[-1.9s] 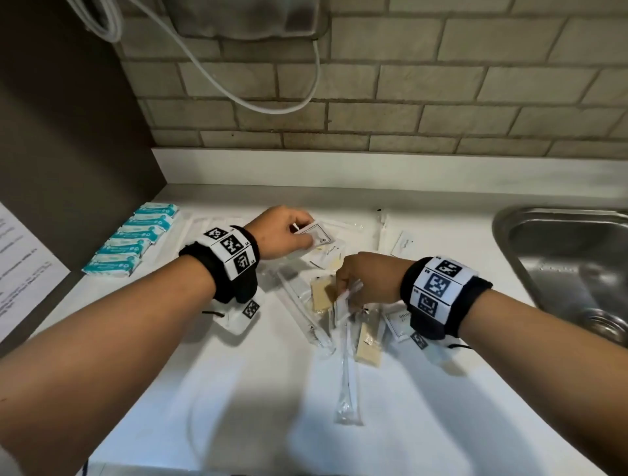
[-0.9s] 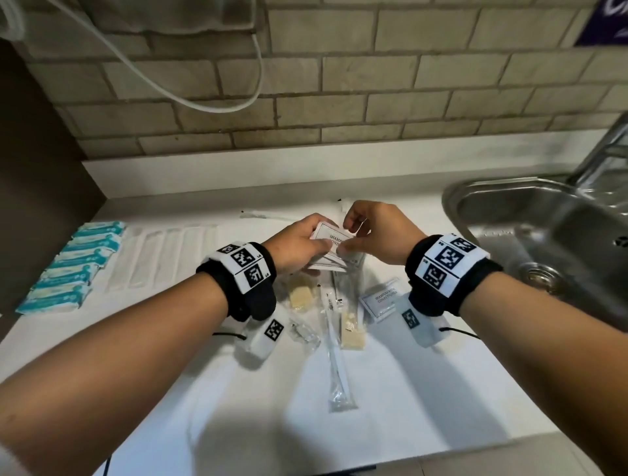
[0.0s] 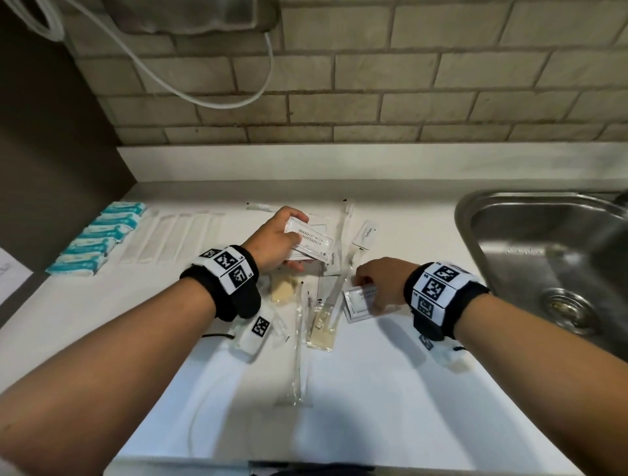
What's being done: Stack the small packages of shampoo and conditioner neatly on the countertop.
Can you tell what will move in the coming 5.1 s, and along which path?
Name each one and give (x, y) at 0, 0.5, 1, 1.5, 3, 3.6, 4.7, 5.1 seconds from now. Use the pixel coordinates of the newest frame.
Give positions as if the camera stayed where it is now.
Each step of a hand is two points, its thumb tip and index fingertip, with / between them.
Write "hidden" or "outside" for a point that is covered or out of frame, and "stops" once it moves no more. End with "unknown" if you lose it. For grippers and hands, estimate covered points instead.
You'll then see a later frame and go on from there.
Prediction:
stack of shampoo and conditioner sachets: (309, 241) (310, 239) (261, 226) (206, 210) (219, 279) (217, 283) (211, 284) (216, 286)
white shampoo sachet: (360, 302) (336, 263) (256, 218) hidden hidden hidden hidden hidden
left hand: (299, 236)/(308, 222) (302, 240)/(314, 225) (271, 211)/(271, 208) (205, 204)/(199, 187) (210, 286)/(220, 272) (209, 286)/(218, 278) (207, 289)/(212, 278) (207, 296)/(211, 282)
right hand: (375, 308)/(359, 286) (344, 287)/(342, 268) (268, 244)/(276, 211) (234, 300)/(220, 266) (224, 288)/(239, 268) (227, 293)/(239, 278) (226, 291)/(230, 280) (224, 294)/(236, 283)

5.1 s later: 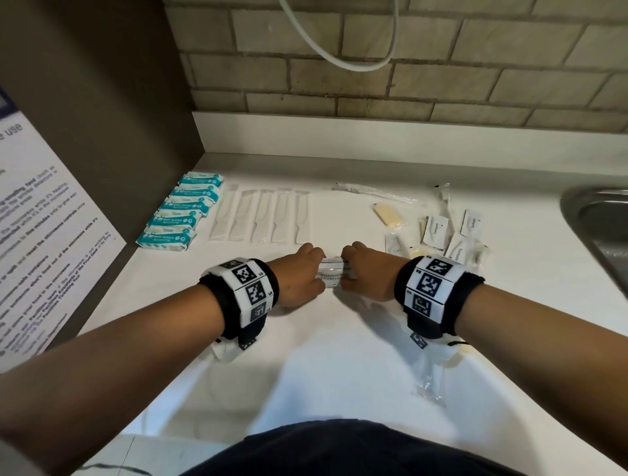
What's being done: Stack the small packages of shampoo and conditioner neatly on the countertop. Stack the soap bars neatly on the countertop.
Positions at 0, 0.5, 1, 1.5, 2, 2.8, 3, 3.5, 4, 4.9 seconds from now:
stack of shampoo and conditioner sachets: (333, 271) (336, 264) (350, 198) (343, 194) (346, 194) (359, 198) stops
wrapped soap bar: (389, 214) (389, 214) (389, 214) (389, 214) (389, 214) (389, 214) (389, 214) (406, 216) (420, 200) (477, 262)
wrapped soap bar: hidden hidden hidden (426, 258) (426, 258) (426, 258) (426, 258) (428, 265) (441, 279) (486, 269)
left hand: (322, 281)/(319, 266) (318, 264)/(321, 258) (330, 199)/(327, 186) (325, 196)/(321, 186) (325, 191)/(332, 191) (378, 189)/(379, 181) (390, 212)/(403, 203) (401, 224)/(404, 208) (425, 202)/(428, 181) (478, 227)/(481, 244)
right hand: (338, 280)/(345, 268) (345, 272)/(353, 262) (356, 211)/(371, 201) (350, 205)/(369, 201) (355, 202)/(364, 204) (403, 211)/(410, 211) (424, 256)/(432, 243) (432, 264)/(441, 252) (445, 276)/(424, 268) (490, 268)/(485, 250)

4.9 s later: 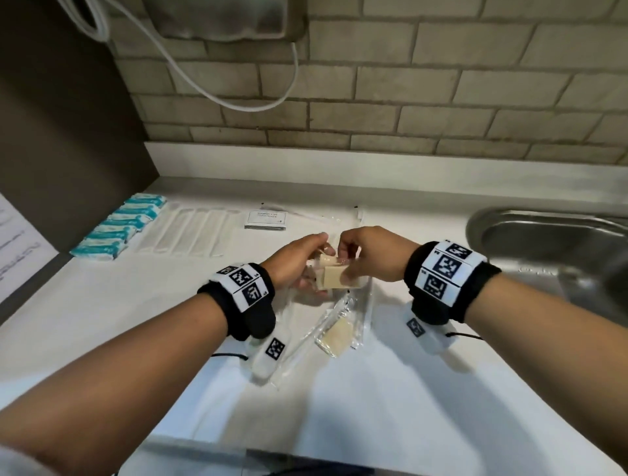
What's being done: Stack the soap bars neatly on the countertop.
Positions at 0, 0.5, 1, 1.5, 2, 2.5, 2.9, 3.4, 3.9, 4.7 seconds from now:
wrapped soap bar: (326, 270) (318, 259) (301, 239) (310, 240) (316, 243) (301, 217) (306, 219) (289, 225) (276, 234) (276, 257)
wrapped soap bar: (337, 336) (337, 336) (337, 336) (338, 332) (325, 242) hidden hidden hidden hidden hidden
wrapped soap bar: hidden hidden hidden hidden hidden hidden (333, 246) (327, 242) (273, 231) hidden
wrapped white toothbrush: (290, 288) (290, 288) (290, 288) (290, 288) (290, 288) (290, 288) (290, 288) (290, 288) (290, 288) (317, 302)
left hand: (331, 240)/(335, 255) (317, 264)/(318, 249) (299, 239)/(300, 218) (305, 236)/(312, 216) (301, 226)/(315, 214) (294, 208)/(297, 193) (301, 207)/(305, 192) (280, 213)/(286, 197) (265, 216)/(268, 209) (254, 242)/(261, 236)
right hand: (343, 276)/(342, 260) (340, 314)/(346, 281) (346, 312)/(339, 312) (353, 334)/(342, 314) (325, 247)/(327, 237) (329, 235)/(336, 222) (343, 241)/(349, 245) (330, 244)/(332, 235) (267, 234)/(282, 218) (291, 281)/(297, 251)

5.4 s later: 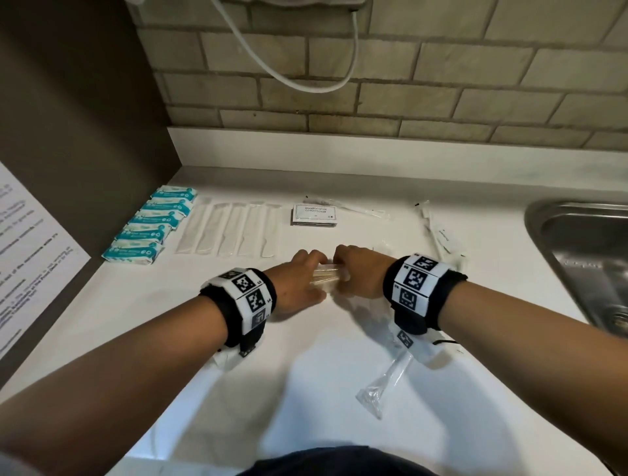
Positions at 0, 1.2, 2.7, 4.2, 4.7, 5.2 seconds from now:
wrapped soap bar: (328, 275) (332, 271) (332, 272) (325, 269) (327, 274) (319, 256)
left hand: (324, 292)/(325, 263) (323, 281)/(321, 264) (325, 286)/(319, 269) (326, 282)/(319, 265) (317, 283)/(318, 266) (314, 260)/(304, 236)
right hand: (339, 285)/(338, 268) (343, 279)/(339, 265) (337, 280)/(342, 260) (334, 285)/(333, 270) (333, 287)/(333, 268) (329, 265)/(329, 250)

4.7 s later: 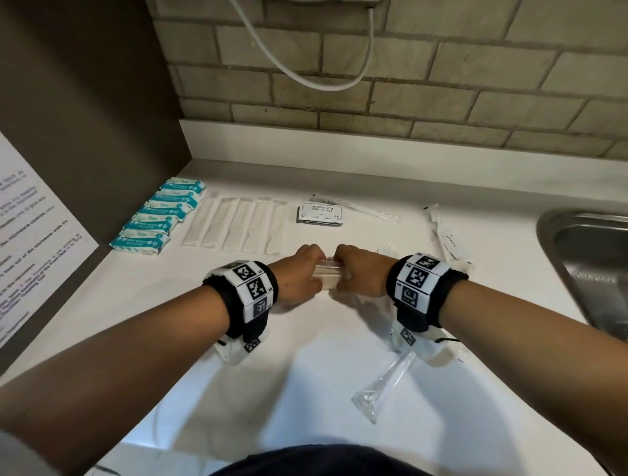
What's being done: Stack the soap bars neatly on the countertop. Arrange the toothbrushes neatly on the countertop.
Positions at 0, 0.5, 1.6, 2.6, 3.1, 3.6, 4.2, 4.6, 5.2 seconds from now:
wrapped soap bar: (329, 275) (322, 257) (315, 240) hidden hidden hidden (313, 240) stops
wrapped white toothbrush: (354, 206) (354, 206) (354, 206) (354, 206) (376, 221) (384, 222) (396, 291) (370, 240) (387, 199)
wrapped white toothbrush: hidden hidden hidden (392, 298) (392, 298) (392, 298) (375, 274) (362, 257) (394, 221)
wrapped white toothbrush: (387, 378) (387, 378) (387, 378) (387, 378) (387, 378) (387, 378) (387, 378) (377, 355) (445, 236)
wrapped white toothbrush: (437, 231) (437, 231) (437, 231) (431, 234) (429, 236) (432, 199) (406, 316) (386, 317) (440, 221)
left hand: (319, 282)/(321, 266) (317, 260)/(309, 235) (310, 238)/(296, 219) (374, 197)/(366, 184) (381, 201)/(365, 206) (381, 232)/(369, 219) (388, 309)/(381, 310) (367, 269)/(360, 262) (389, 217)/(406, 214)
right hand: (335, 287)/(336, 268) (332, 265)/(333, 250) (326, 243)/(332, 240) (403, 225)/(423, 234) (441, 243)/(447, 240) (448, 206)/(457, 206) (435, 358)/(426, 345) (422, 343)/(418, 336) (459, 233)/(456, 234)

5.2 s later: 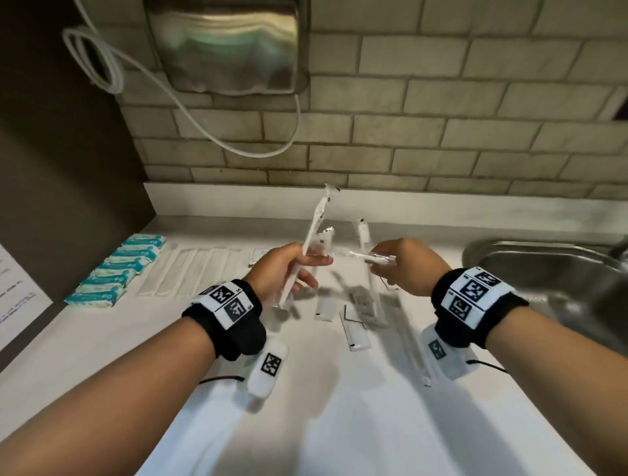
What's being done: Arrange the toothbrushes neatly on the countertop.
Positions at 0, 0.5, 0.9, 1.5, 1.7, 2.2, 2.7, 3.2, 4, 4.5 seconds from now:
wrapped white toothbrush: (307, 242) (311, 219) (327, 239) (369, 254) (370, 259) (358, 269) (298, 270) (332, 276) (348, 265) (334, 268)
wrapped white toothbrush: (314, 260) (319, 254) (326, 266) (350, 269) (348, 271) (331, 282) (282, 281) (325, 291) (341, 286) (334, 291)
wrapped white toothbrush: (368, 270) (340, 253) (335, 267) (359, 271) (354, 274) (338, 284) (290, 284) (333, 293) (350, 289) (339, 298)
wrapped white toothbrush: (368, 257) (347, 217) (336, 248) (358, 260) (356, 264) (340, 274) (290, 275) (332, 285) (348, 280) (338, 284)
wrapped white toothbrush: (410, 339) (410, 339) (410, 339) (410, 339) (418, 335) (347, 284) (298, 278) (339, 287) (355, 282) (369, 298)
small white sachets: (355, 316) (355, 316) (355, 316) (355, 316) (355, 316) (355, 316) (354, 334) (399, 324) (416, 316) hidden
left hand: (307, 257)/(322, 254) (328, 232)/(334, 235) (339, 257)/(339, 259) (359, 261)/(355, 252) (355, 264)/(351, 254) (347, 269)/(337, 262) (295, 274)/(283, 260) (339, 287)/(324, 272) (359, 282)/(342, 269) (352, 287)/(330, 282)
right hand: (372, 267)/(371, 268) (341, 237)/(345, 234) (343, 255)/(340, 270) (399, 302)/(407, 292) (416, 332)/(422, 333) (348, 271)/(351, 264) (330, 325)/(314, 311) (391, 323)/(376, 306) (376, 291)/(386, 294) (371, 306)/(375, 291)

